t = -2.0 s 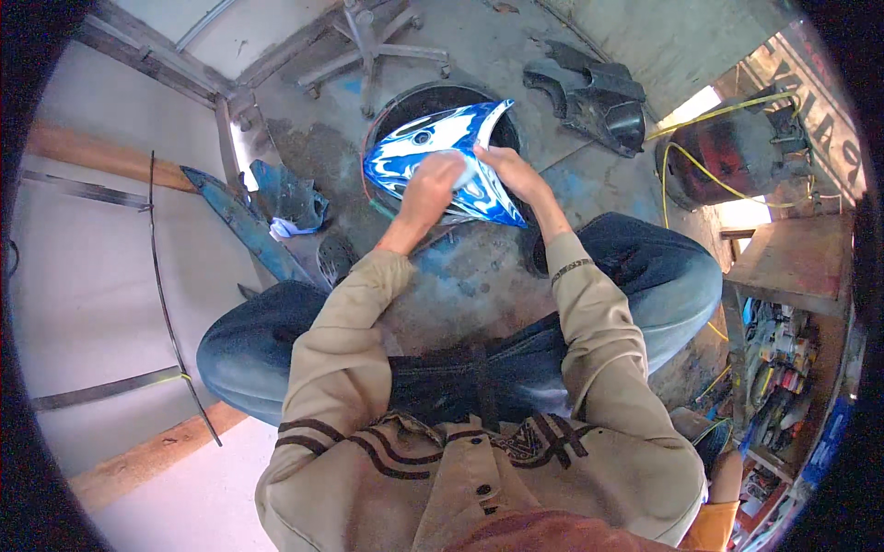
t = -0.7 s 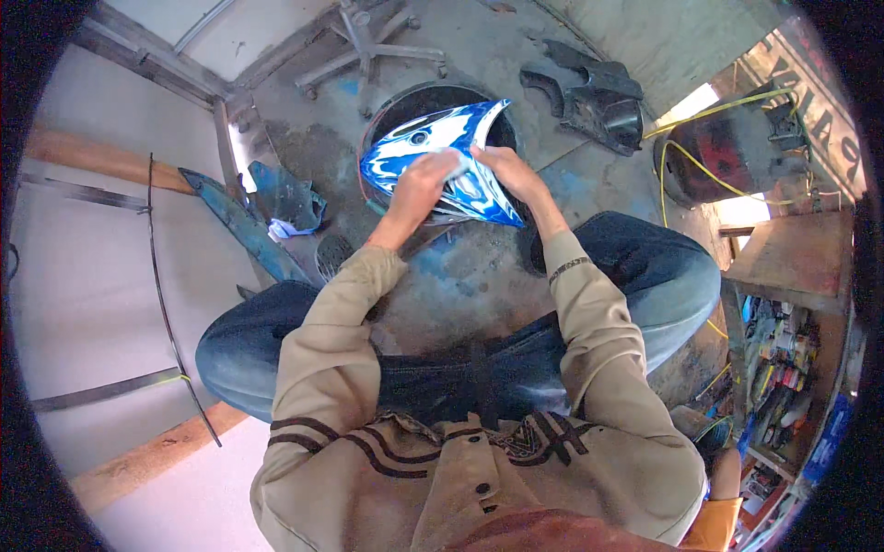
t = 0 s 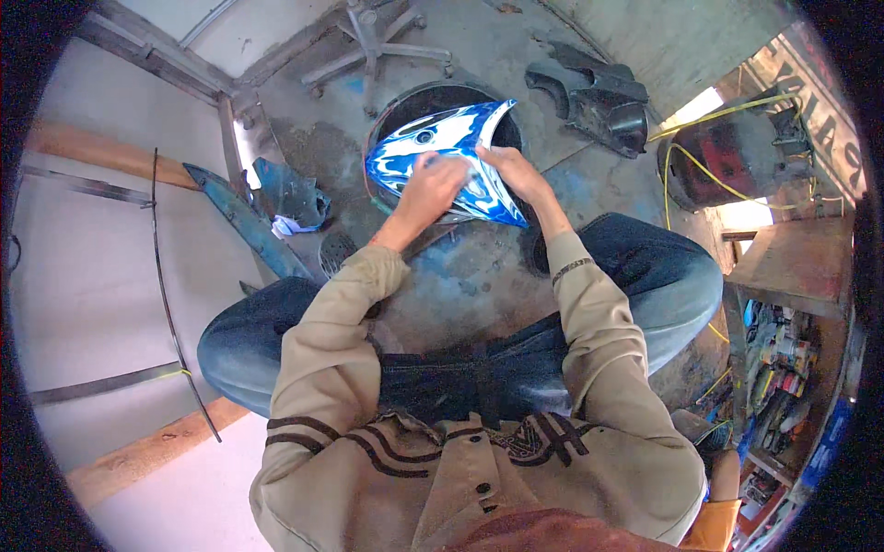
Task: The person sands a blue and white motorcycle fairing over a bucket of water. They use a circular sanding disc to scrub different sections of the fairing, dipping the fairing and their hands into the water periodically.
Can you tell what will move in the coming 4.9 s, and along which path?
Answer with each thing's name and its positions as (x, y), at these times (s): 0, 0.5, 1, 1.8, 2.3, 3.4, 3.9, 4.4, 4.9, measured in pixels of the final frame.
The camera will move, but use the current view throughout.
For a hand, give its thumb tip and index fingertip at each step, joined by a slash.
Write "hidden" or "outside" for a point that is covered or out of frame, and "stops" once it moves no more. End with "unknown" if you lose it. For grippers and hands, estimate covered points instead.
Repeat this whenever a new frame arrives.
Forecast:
round red sanding disc: (452, 164) (458, 170) (455, 168) (442, 162) (437, 153) (442, 155) (452, 164) (449, 177) (473, 203)
left hand: (466, 183)/(466, 168) (468, 183)/(468, 166) (465, 177)/(465, 160) (463, 177)/(462, 158) (463, 175)/(463, 157) (461, 179)/(465, 160) (462, 183)/(465, 163) (465, 195)/(469, 183) (469, 231)/(485, 220)

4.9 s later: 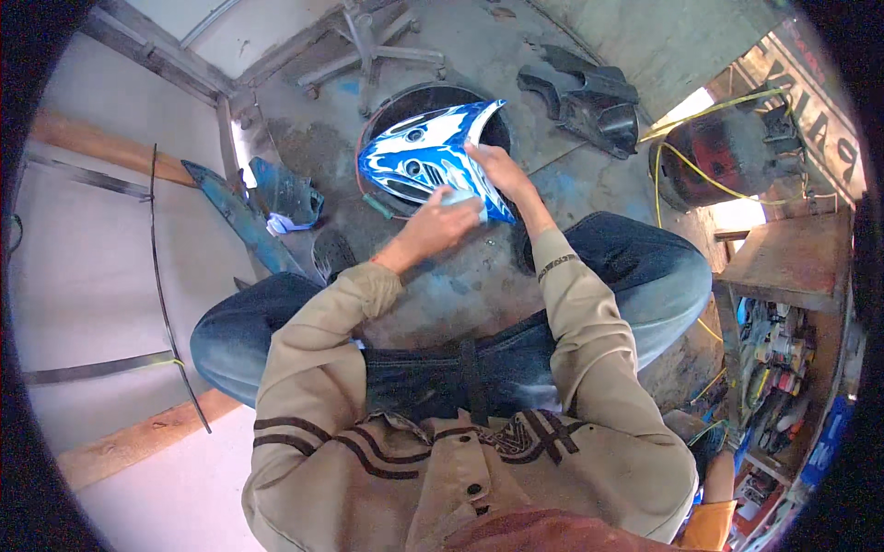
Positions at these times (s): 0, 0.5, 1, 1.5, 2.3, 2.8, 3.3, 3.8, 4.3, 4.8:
round red sanding disc: (464, 201) (455, 194) (443, 167) (461, 187) (466, 190) (459, 187) (457, 172) (450, 165) (457, 174) (464, 189)
left hand: (460, 228)/(476, 218) (464, 216)/(471, 202) (448, 189)/(456, 173) (459, 208)/(468, 196) (463, 217)/(477, 206) (459, 204)/(470, 193) (460, 194)/(471, 179) (452, 192)/(465, 180) (457, 203)/(472, 190) (461, 206)/(470, 195)

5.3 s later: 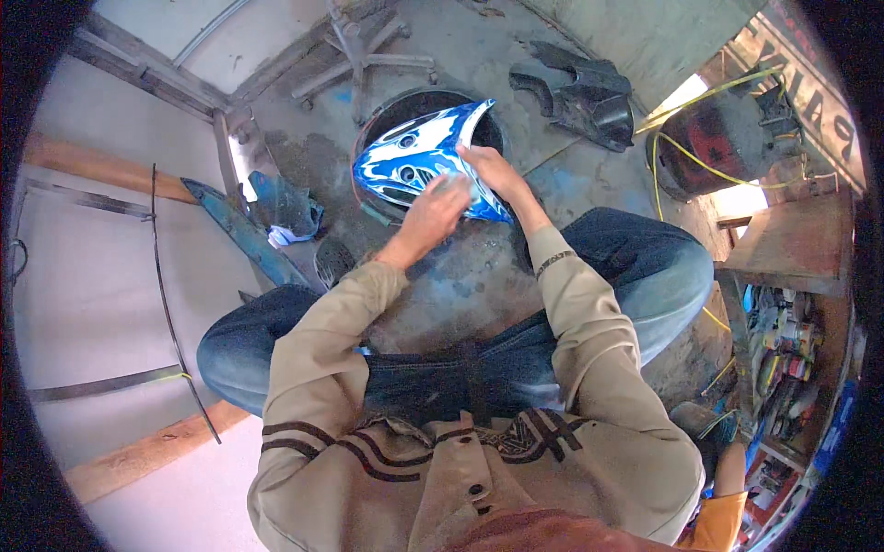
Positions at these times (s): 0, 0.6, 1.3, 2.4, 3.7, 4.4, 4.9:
round red sanding disc: (456, 186) (459, 192) (458, 187) (449, 180) (444, 173) (450, 186) (441, 168)
left hand: (458, 210)/(471, 196) (461, 216)/(473, 202) (465, 217)/(473, 204) (461, 197)/(463, 180) (456, 198)/(461, 190) (456, 202)/(462, 188) (455, 189)/(458, 177)

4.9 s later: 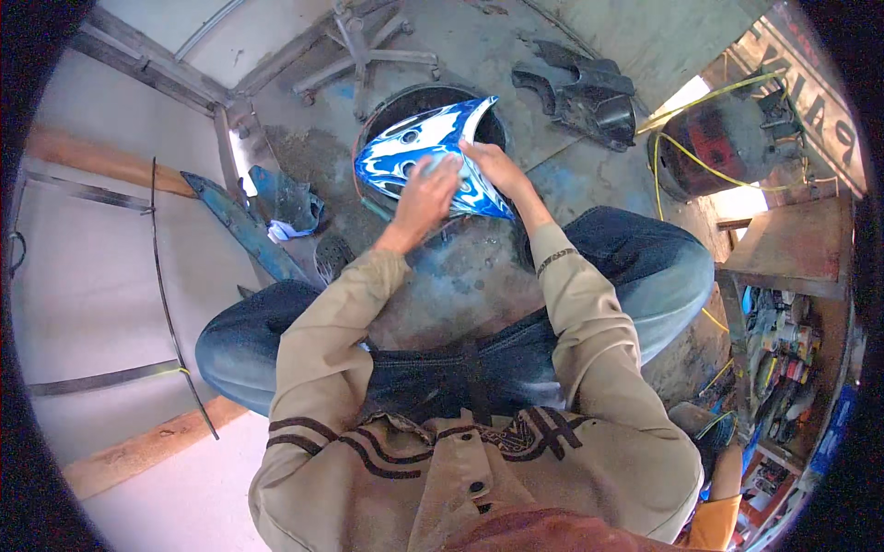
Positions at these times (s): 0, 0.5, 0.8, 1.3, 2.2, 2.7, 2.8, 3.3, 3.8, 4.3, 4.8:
blue and white motorcycle fairing: (435, 153) (436, 156) (436, 155) (437, 157) (436, 155) (436, 156) (437, 157) (440, 155) (445, 153) (444, 134) (437, 136)
round red sanding disc: (443, 166) (441, 164) (453, 179) (466, 198) (463, 191) (432, 163) (419, 156) (412, 163) (366, 158) (363, 159) (373, 165)
left hand: (458, 187)/(461, 175) (453, 186)/(458, 175) (458, 206)/(467, 194) (472, 224)/(481, 211) (470, 206)/(474, 199) (445, 170)/(445, 162) (420, 154)/(421, 151) (398, 148)/(400, 143) (355, 145)/(354, 144) (347, 149)/(347, 147) (359, 155)/(359, 154)
right hand: (461, 144)/(459, 158) (463, 143)/(456, 158) (463, 144)/(460, 157) (461, 144)/(458, 157) (463, 143)/(461, 157) (462, 145)/(456, 159) (463, 144)/(460, 159) (467, 141)/(472, 165) (473, 140)/(464, 152) (474, 137)/(462, 140) (462, 141)/(450, 145)

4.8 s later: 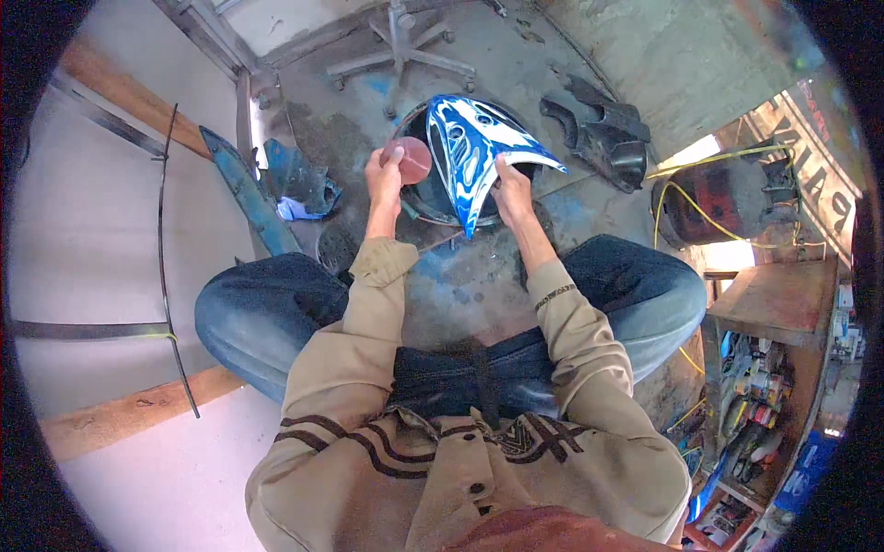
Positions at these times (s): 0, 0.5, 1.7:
round red sanding disc: (407, 160) (426, 173) (419, 172)
left hand: (397, 148)/(395, 146) (435, 162)/(435, 157) (424, 159)/(424, 153)
right hand: (500, 155)/(485, 157) (500, 155)/(485, 165) (476, 181)/(478, 174)

